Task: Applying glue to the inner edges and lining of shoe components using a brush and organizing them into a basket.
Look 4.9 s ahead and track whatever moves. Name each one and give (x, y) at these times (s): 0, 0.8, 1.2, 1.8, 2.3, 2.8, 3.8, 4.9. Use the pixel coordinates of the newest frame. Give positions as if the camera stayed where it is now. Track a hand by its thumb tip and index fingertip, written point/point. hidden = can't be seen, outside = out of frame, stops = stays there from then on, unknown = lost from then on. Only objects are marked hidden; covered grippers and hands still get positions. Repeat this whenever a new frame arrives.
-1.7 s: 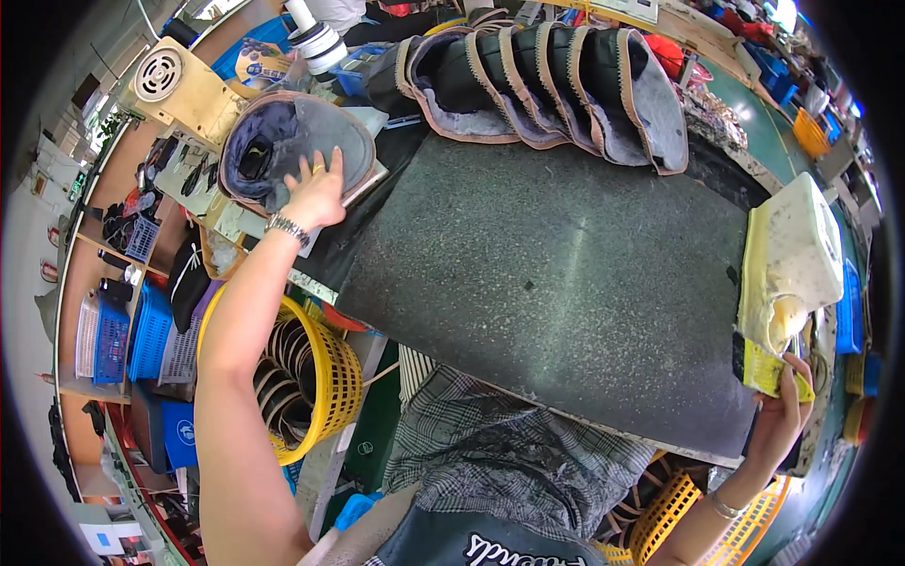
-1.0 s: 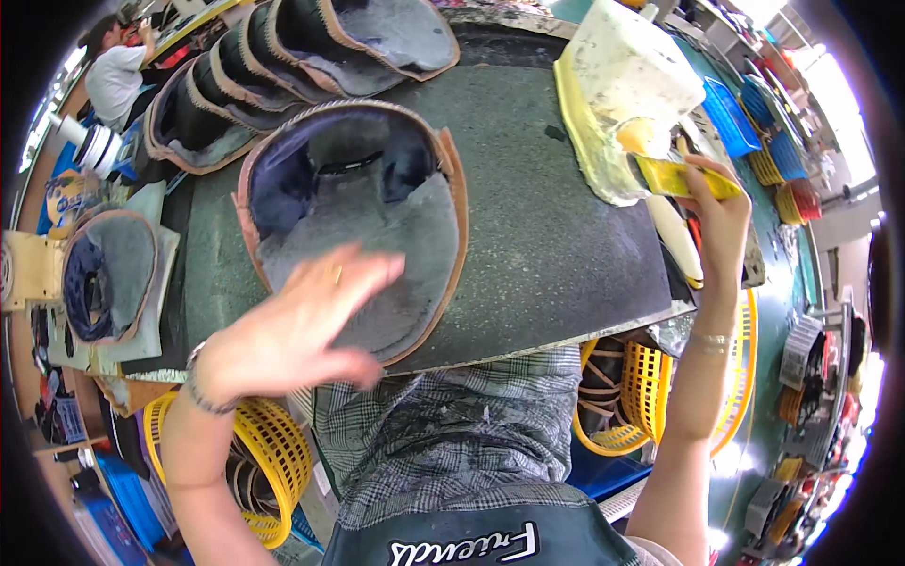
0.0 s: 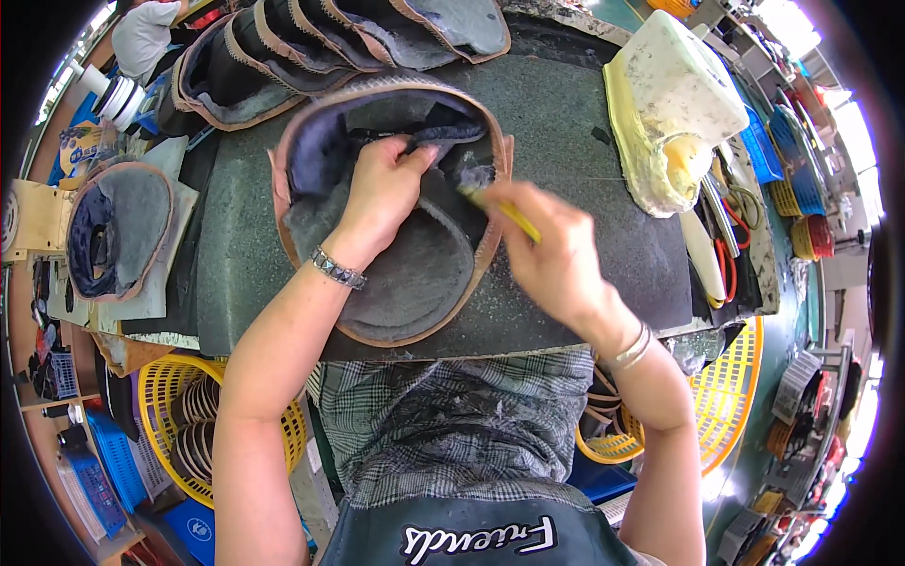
yellow glue brush: (502, 207) (503, 128) (491, 231) (727, 198) (683, 222) (666, 229) (452, 273) (446, 202)
fur-lined black shoe upper: (392, 209) (393, 200) (394, 207) (392, 220) (417, 77) (439, 106) (423, 132) (406, 143)
left hand: (433, 148)/(433, 161) (445, 148)/(447, 123) (489, 182)/(481, 177) (397, 118)/(431, 89) (447, 184)/(425, 129) (440, 132)/(430, 132) (388, 200)/(386, 168) (358, 154)/(342, 172)
right hand: (502, 213)/(496, 193) (507, 130)/(502, 115) (523, 233)/(487, 217) (722, 187)/(719, 179) (700, 207)/(688, 201) (691, 213)/(676, 197) (472, 234)/(441, 197) (450, 189)/(439, 179)

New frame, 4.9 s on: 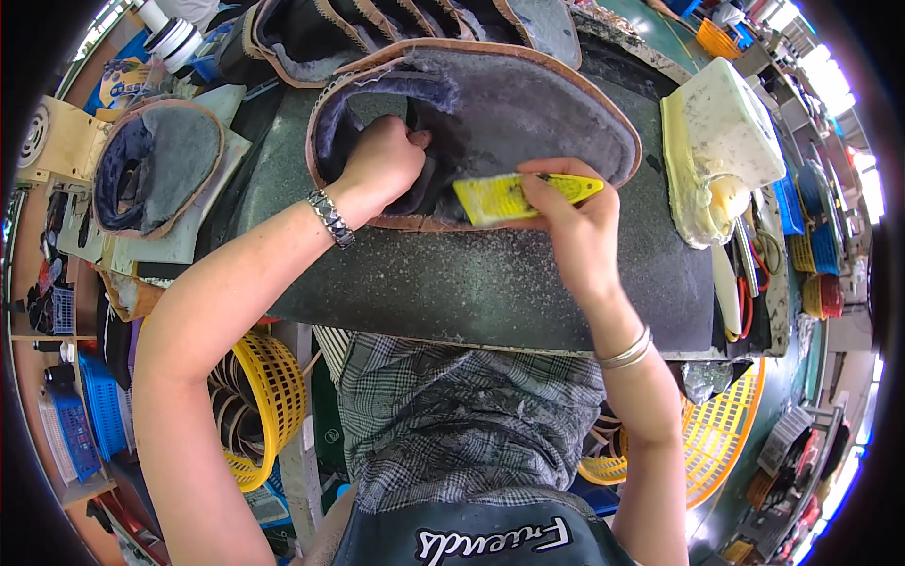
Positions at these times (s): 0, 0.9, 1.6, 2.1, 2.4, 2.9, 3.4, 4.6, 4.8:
yellow glue brush: (516, 197) (715, 336) (728, 336) (744, 261) (732, 219) (739, 270) (657, 239) (564, 157) (573, 228)
fur-lined black shoe upper: (471, 136) (524, 88) (560, 28) stops
fur-lined black shoe upper: (158, 168) (158, 168) (158, 168) (221, 90) (438, 164) (442, 184) (437, 187) (444, 178) (453, 208)
left hand: (427, 136)/(405, 151) outside (364, 76)/(338, 12) (215, 179)/(222, 130) (413, 285)/(459, 229) (510, 201)/(513, 190) (504, 179)/(494, 170) (507, 129)/(506, 109) (525, 190)/(528, 181)
right hand: (523, 185)/(512, 174) (739, 329)/(736, 312) (748, 329)/(743, 316) (766, 272)/(766, 252) (741, 210)/(739, 204) (757, 262)/(748, 247) (686, 222)/(671, 208) (576, 162)/(569, 138) (585, 239)/(559, 210)

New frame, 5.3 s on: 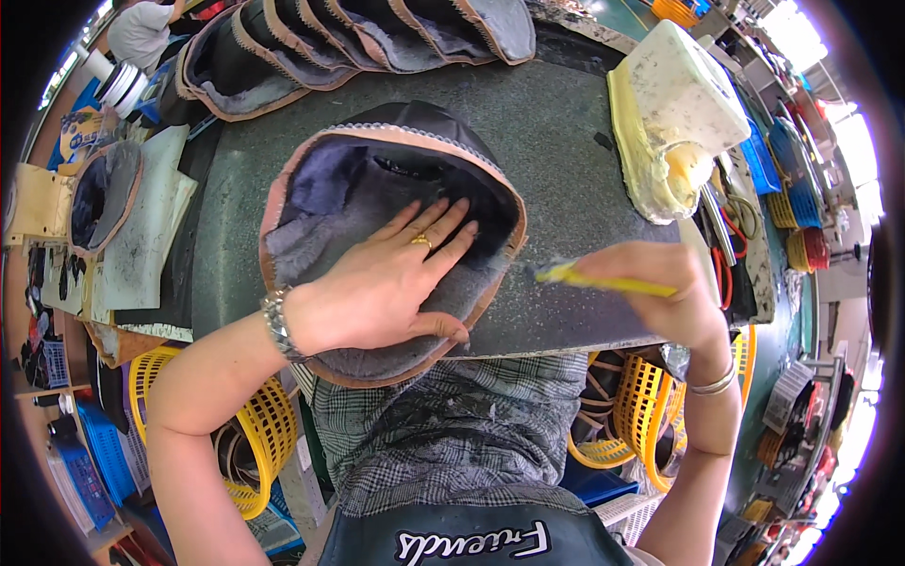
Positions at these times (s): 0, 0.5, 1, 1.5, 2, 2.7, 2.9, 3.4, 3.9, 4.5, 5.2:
yellow glue brush: (597, 280) (697, 185) (675, 247) (540, 181) (448, 242) (427, 291) (423, 242) (620, 285) (697, 313) (675, 272) (705, 241)
fur-lined black shoe upper: (392, 241) (447, 155) (405, 115) (424, 114) (411, 151) (393, 192) (400, 191) (406, 147) outside (531, 32) (531, 32)
fur-lined black shoe upper: (103, 197) (103, 197) (103, 197) (103, 197) (103, 197) (103, 197) (103, 197) (103, 197) (103, 197) (101, 194) (116, 139)
left hand: (453, 323)/(474, 236) (319, 100)/(382, 38) (485, 191)/(432, 136) (431, 123)/(422, 126) (415, 197)/(396, 182) (340, 203)/(341, 214) (356, 208)/(358, 218) (282, 157)/(296, 86) outside (146, 154)/(95, 164) (121, 264)/(103, 240)
right hand: (620, 278)/(599, 263) (706, 179)/(704, 175) (695, 240)/(689, 228) (556, 189)/(548, 169) (459, 240)/(448, 217) (432, 260)/(413, 228) (432, 235)/(436, 221) (650, 284)/(647, 264) (725, 318)/(729, 301) (702, 271)/(702, 253) (734, 246)/(731, 226)

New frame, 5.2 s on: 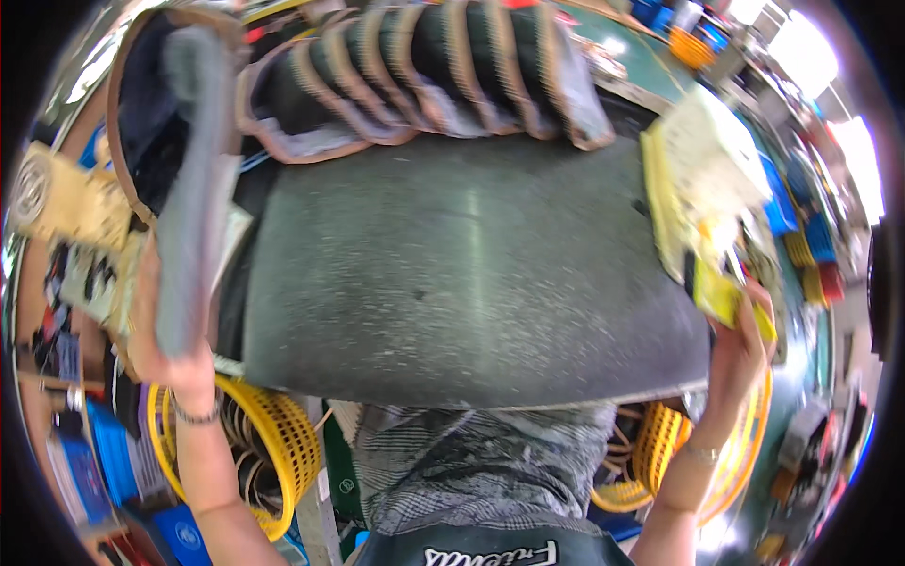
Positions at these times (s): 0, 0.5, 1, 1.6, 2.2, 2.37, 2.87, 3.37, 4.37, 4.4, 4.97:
yellow glue brush: (725, 299) (727, 251) (719, 311) (715, 303) (555, 309) (567, 329) (600, 278) (612, 317) (722, 238) (719, 236) (729, 283)
fur-lined black shoe upper: (177, 163) (505, 292) (480, 281) (471, 272) (466, 272) (470, 271) (482, 274) (505, 277) (510, 269) (521, 257) (483, 208)
left hand: (176, 292)/(157, 264) (459, 344)/(487, 298) (546, 321)/(525, 297) (515, 293)/(513, 265) (497, 241)/(484, 257) (503, 244)/(484, 252) (533, 277)/(529, 229) (582, 262)/(568, 243) (473, 162)/(504, 128) (456, 154)/(489, 114) (524, 285)/(486, 231)
right hand: (750, 302)/(748, 283) (735, 244)/(729, 237) (738, 305)/(730, 291) (736, 300)/(727, 282) (563, 320)/(563, 305) (565, 319)/(568, 305) (601, 271)/(604, 256) (634, 321)/(618, 305) (726, 229)/(726, 224) (719, 227)/(720, 223) (744, 280)/(738, 270)

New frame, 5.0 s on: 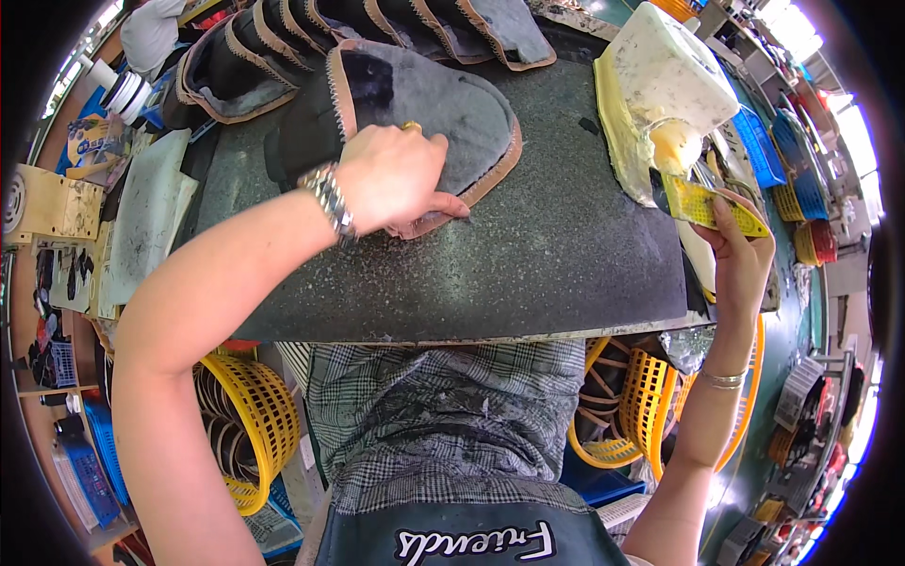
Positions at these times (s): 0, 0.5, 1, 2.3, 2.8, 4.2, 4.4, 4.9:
yellow glue brush: (703, 207) (662, 207) (472, 204) (377, 248) (713, 178) hidden hidden hidden
fur-lined black shoe upper: (455, 31) (455, 31) (455, 31) (455, 31) (455, 31) (449, 1) (428, 8) hidden
fur-lined black shoe upper: (512, 34) (512, 34) (512, 34) (512, 34) (512, 34) (517, 39) (490, 39) hidden
fur-lined black shoe upper: (403, 134) (418, 135) (403, 128) (371, 178) (360, 160) hidden hidden hidden
nested stack of black shoe uppers: (332, 28) (332, 28) (332, 28) (332, 28) (332, 28) (305, 32) (294, 47) (115, 168)
left hand: (456, 212)/(413, 160) (426, 159)/(416, 153) (391, 165)/(406, 152) (328, 202)/(327, 202) (288, 214)/(294, 177) (225, 100)/(173, 128) (233, 112)/(177, 136) (126, 307)/(74, 339)
right hand: (720, 202)/(713, 192) (686, 209)/(673, 194) (489, 217)/(475, 190) (391, 233)/(389, 216) (697, 189)/(699, 166) outside outside (375, 94)/(405, 54)

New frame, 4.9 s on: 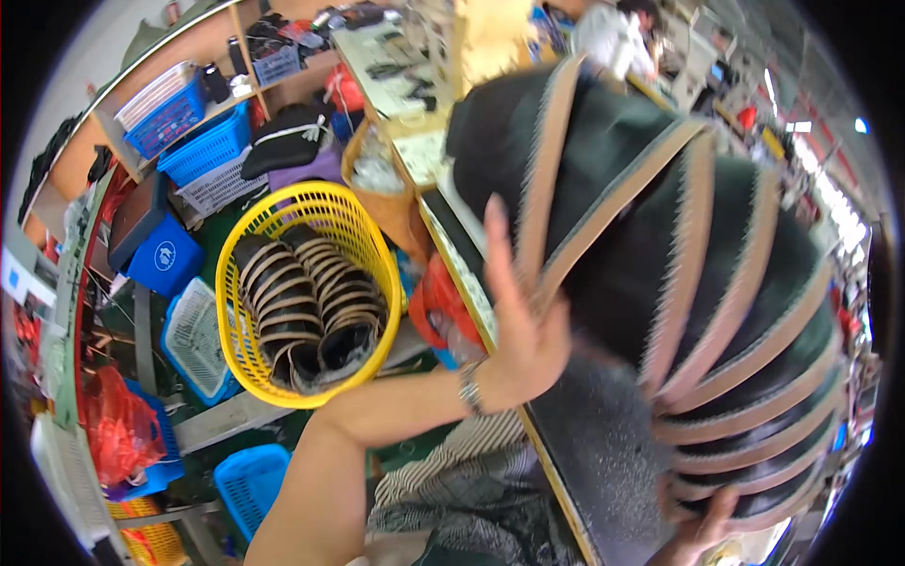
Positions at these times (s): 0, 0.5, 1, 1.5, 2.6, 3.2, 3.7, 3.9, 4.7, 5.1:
nested stack of black shoe uppers: (686, 269) (387, 277) (318, 300) (351, 273) hidden hidden hidden hidden hidden (377, 325)
nested stack of black shoe uppers: hidden hidden hidden hidden outside outside outside outside (781, 543) (583, 232)
left hand: (546, 293)/(494, 215) (315, 325)/(272, 279) (278, 284)/(266, 247) (307, 269)/(305, 245) outside outside outside outside unknown
right hand: (742, 478)/(750, 453) (519, 423)/(526, 409) (336, 390)/(347, 396) (333, 316)/(354, 319) outside outside outside outside unknown

